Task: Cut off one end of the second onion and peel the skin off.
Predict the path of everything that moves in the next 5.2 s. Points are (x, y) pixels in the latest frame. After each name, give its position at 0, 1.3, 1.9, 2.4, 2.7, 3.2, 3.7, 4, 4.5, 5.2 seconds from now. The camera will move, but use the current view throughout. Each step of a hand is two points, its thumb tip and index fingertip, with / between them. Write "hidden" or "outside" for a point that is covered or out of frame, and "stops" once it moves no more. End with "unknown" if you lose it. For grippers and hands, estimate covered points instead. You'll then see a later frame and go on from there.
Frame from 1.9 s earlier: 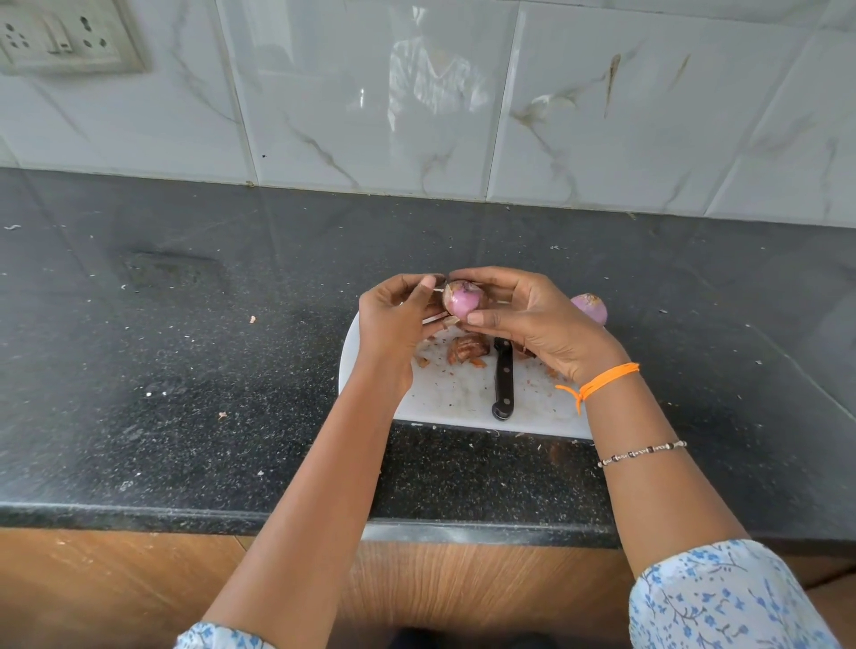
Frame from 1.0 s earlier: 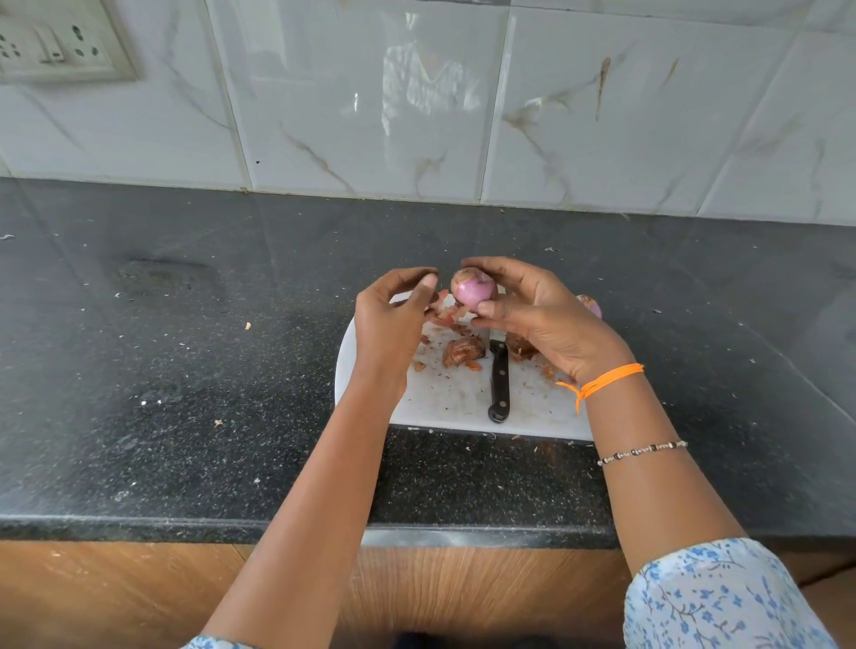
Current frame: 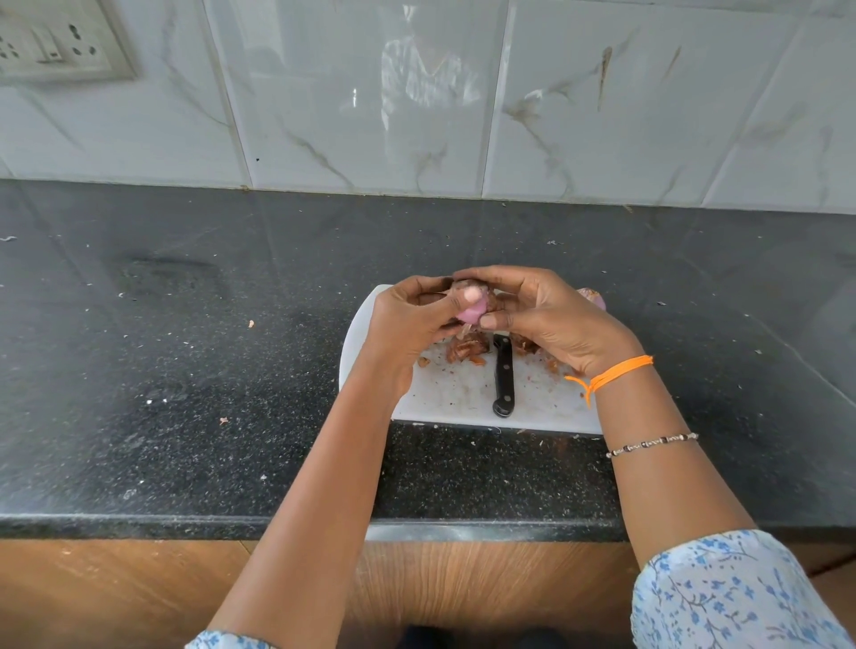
small red onion: (471, 301) (479, 301) (483, 300) (483, 306) (481, 314) (478, 303) (488, 291) (484, 300) (479, 295) (485, 289)
left hand: (473, 288)/(466, 285) (480, 279)/(469, 286) (458, 302)/(467, 291) (443, 271)/(458, 283) (487, 304)/(472, 301) (464, 283)/(469, 297) (463, 299)/(469, 289) (484, 287)/(465, 297) (455, 282)/(458, 288) (467, 304)/(466, 272)
right hand: (476, 325)/(456, 277) (491, 300)/(465, 281) (503, 298)/(471, 279) (486, 318)/(466, 281) (483, 331)/(463, 298) (495, 305)/(467, 285) (507, 285)/(472, 283) (491, 291)/(465, 286) (499, 286)/(465, 281) (506, 279)/(476, 280)

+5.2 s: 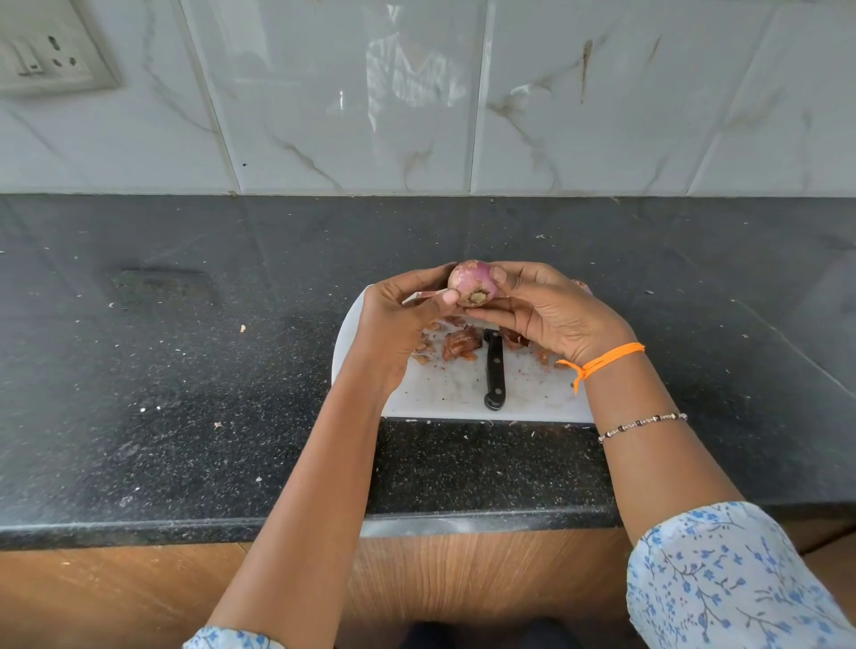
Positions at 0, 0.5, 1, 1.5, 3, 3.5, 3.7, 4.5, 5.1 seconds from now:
small red onion: (472, 284) (465, 292) (462, 289) (468, 288) (460, 288) (463, 285) (454, 298) (462, 291) (456, 298)
left hand: (455, 300)/(454, 268) (462, 294)/(458, 275) (470, 287)/(461, 268) (452, 286)/(450, 269) (461, 290)/(455, 282) (442, 272)/(455, 280) (465, 291)/(462, 291) (463, 280)/(462, 286) (464, 286)/(456, 292)
right hand: (492, 273)/(464, 275) (485, 283)/(458, 282) (476, 283)/(456, 278) (482, 280)/(457, 277) (470, 293)/(452, 267) (473, 306)/(458, 262) (460, 322)/(449, 276) stops

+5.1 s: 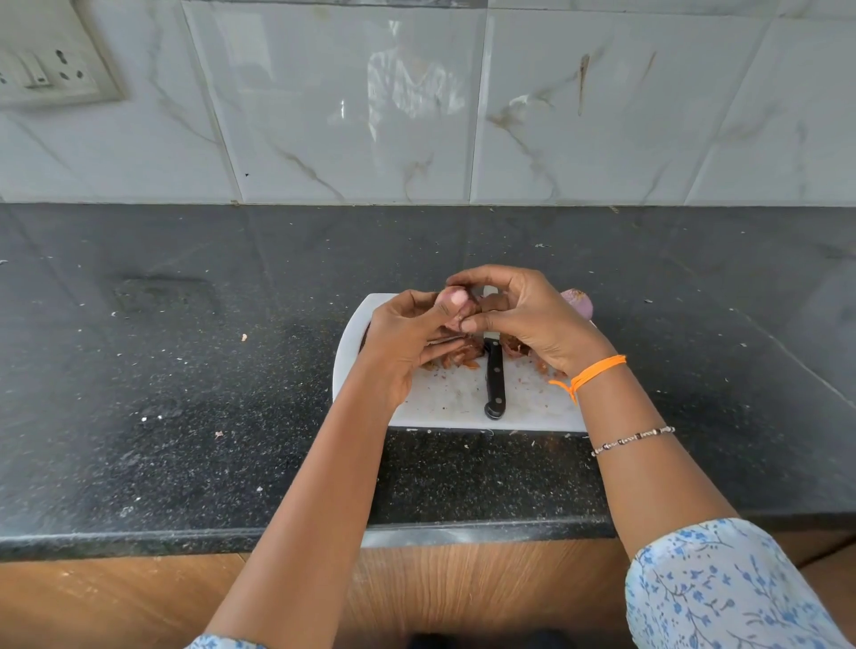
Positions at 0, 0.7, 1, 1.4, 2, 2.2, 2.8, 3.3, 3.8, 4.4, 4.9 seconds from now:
small red onion: (456, 308) (470, 290) (457, 299) (466, 284) (448, 292) (449, 291) (458, 278) (461, 292) (458, 288) (469, 294) (477, 295)
left hand: (463, 296)/(456, 302) (454, 308)/(457, 287) (456, 289)/(452, 292) (450, 297)/(451, 284) (453, 290)/(455, 282) (449, 291)/(453, 279) (463, 307)/(452, 262) (471, 312)/(456, 275) (464, 310)/(445, 273) (475, 317)/(460, 277) (481, 316)/(463, 281)
right hand: (461, 331)/(450, 284) (480, 306)/(464, 269) (462, 310)/(452, 275) (472, 291)/(456, 265) (448, 315)/(448, 269) (451, 309)/(450, 265) (462, 290)/(450, 252) (462, 271)/(459, 272) (457, 277)/(449, 264) (478, 258)/(468, 271) (477, 255)/(478, 280)

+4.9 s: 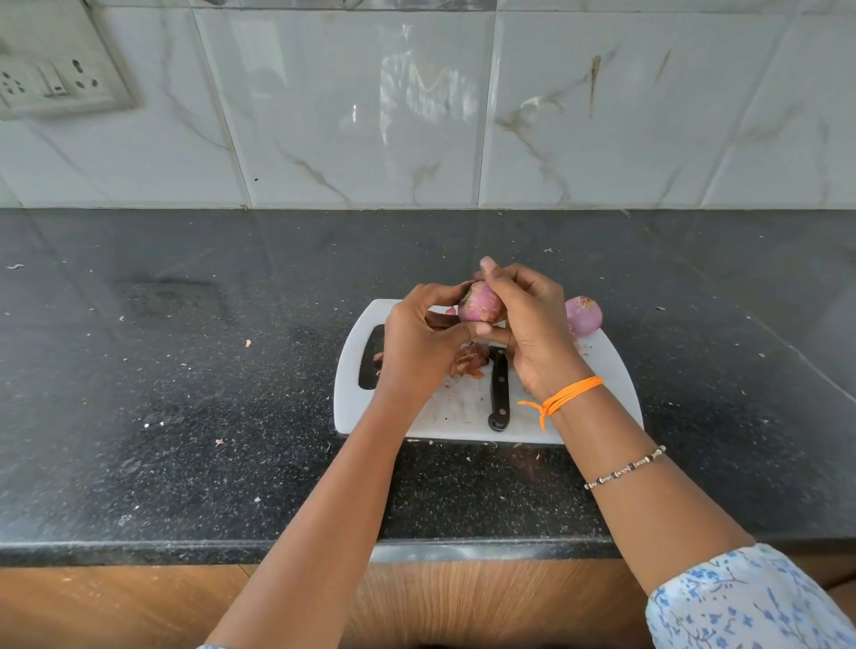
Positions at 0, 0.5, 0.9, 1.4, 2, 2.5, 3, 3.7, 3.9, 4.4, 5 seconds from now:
small red onion: (481, 302) (477, 301) (468, 295) (478, 305) (475, 296) (463, 295) (466, 297) (462, 287) (464, 289) (471, 296) (478, 296)
left hand: (485, 324)/(468, 288) (486, 322)/(469, 288) (471, 309)/(460, 280) (490, 325)/(474, 297) (476, 314)/(467, 287) (478, 315)/(457, 266) (484, 316)/(460, 270) (470, 309)/(450, 265) (473, 309)/(454, 276) (482, 317)/(463, 276) (483, 317)/(465, 274)
right hand: (482, 262)/(483, 287) (470, 279)/(471, 281) (460, 296)/(451, 285) (483, 279)/(461, 290) (464, 288)/(454, 284) (463, 285)/(447, 269) (480, 275)/(453, 273) (473, 280)/(456, 261) (459, 292)/(454, 269) (474, 280)/(462, 272) (492, 264)/(471, 272)

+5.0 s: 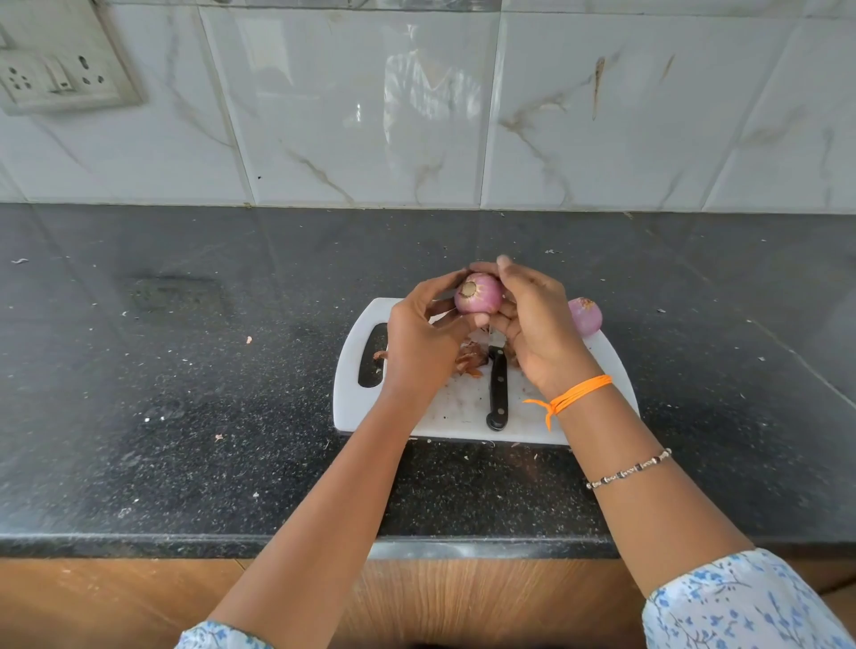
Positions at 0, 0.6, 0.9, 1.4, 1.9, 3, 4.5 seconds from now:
small red onion: (479, 296) (480, 296) (463, 281) (478, 298) (466, 296) (465, 301) (453, 296)
left hand: (483, 317)/(465, 274) (491, 317)/(474, 266) (469, 300)/(467, 261) (479, 301)/(483, 274) (456, 292)/(466, 288) (447, 292)/(459, 288) (459, 298)/(453, 270)
right hand: (493, 264)/(471, 271) (494, 262)/(481, 275) (476, 275)/(465, 249) (487, 261)/(475, 275) (468, 273)/(458, 275) (458, 276)/(453, 274) (475, 274)/(470, 275)

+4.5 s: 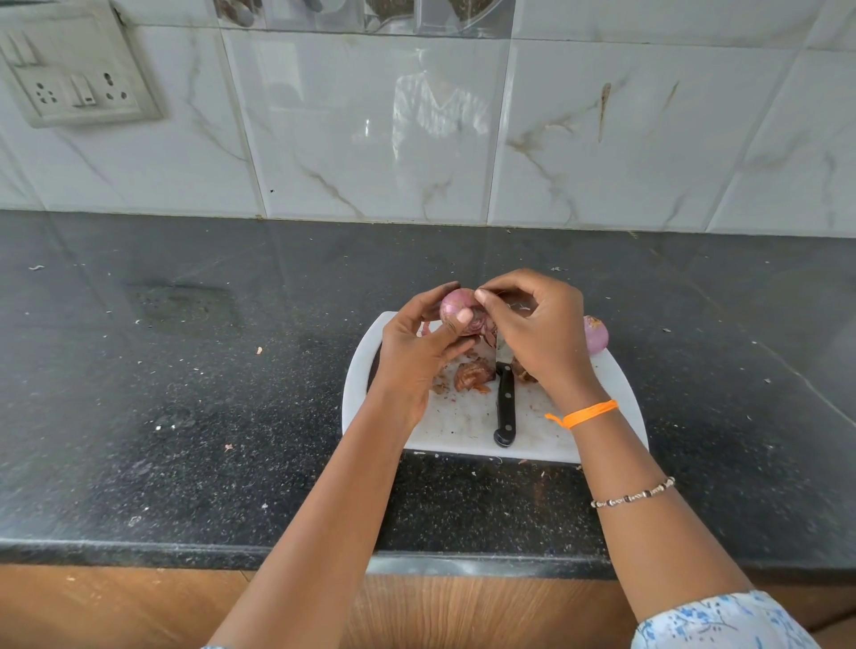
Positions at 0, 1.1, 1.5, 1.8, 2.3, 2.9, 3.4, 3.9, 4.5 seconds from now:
left hand: (469, 314)/(463, 287) (453, 300)/(471, 289) (466, 306)/(484, 293) (471, 306)/(478, 295) (456, 309)/(473, 291) (465, 308)/(473, 285) (448, 301)/(466, 284) (462, 307)/(484, 306) (451, 302)/(473, 296)
right hand: (484, 291)/(479, 292) (469, 308)/(454, 274) (470, 289)/(471, 293) (472, 297)/(474, 296) (481, 307)/(474, 275) (480, 309)/(474, 283) (474, 316)/(464, 275) (472, 287)/(477, 296) (470, 306)/(466, 276)

